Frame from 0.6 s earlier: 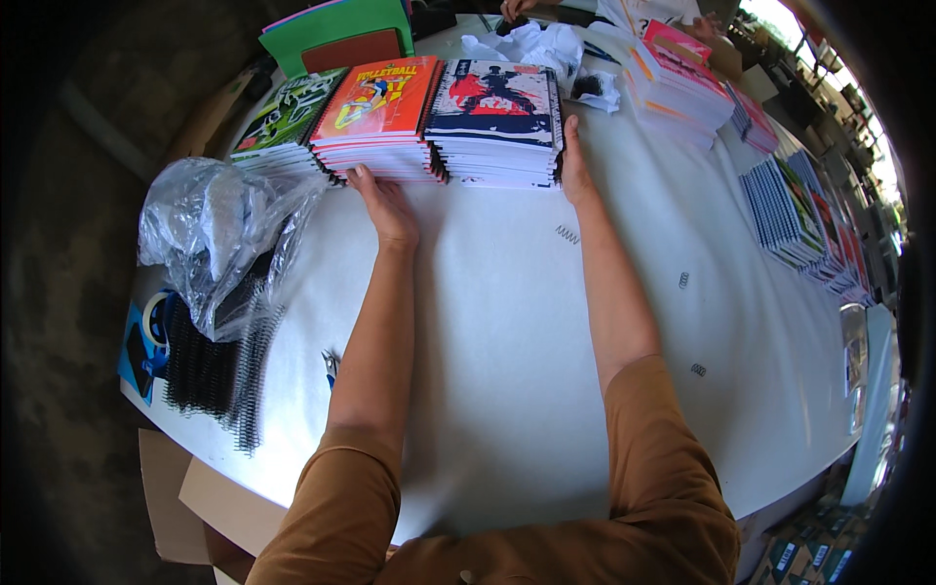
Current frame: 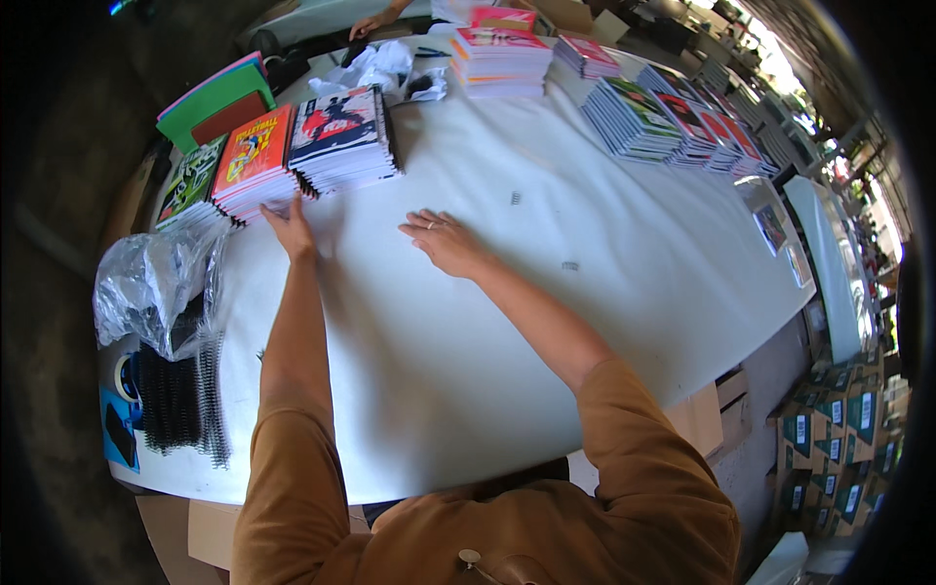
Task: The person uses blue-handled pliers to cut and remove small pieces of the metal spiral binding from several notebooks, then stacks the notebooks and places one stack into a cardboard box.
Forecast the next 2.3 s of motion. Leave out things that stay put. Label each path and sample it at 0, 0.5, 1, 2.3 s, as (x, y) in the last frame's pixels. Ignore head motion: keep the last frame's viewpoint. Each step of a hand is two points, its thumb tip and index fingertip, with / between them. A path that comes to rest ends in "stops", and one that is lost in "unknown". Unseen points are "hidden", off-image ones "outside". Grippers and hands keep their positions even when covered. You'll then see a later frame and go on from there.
left hand: (295, 192)/(262, 202) (427, 249)/(406, 226) (492, 336)/(486, 315) (254, 489)/(263, 464)
right hand: (418, 243)/(408, 223) (527, 220)/(514, 208) (541, 313)/(554, 317) (378, 345)/(377, 324)

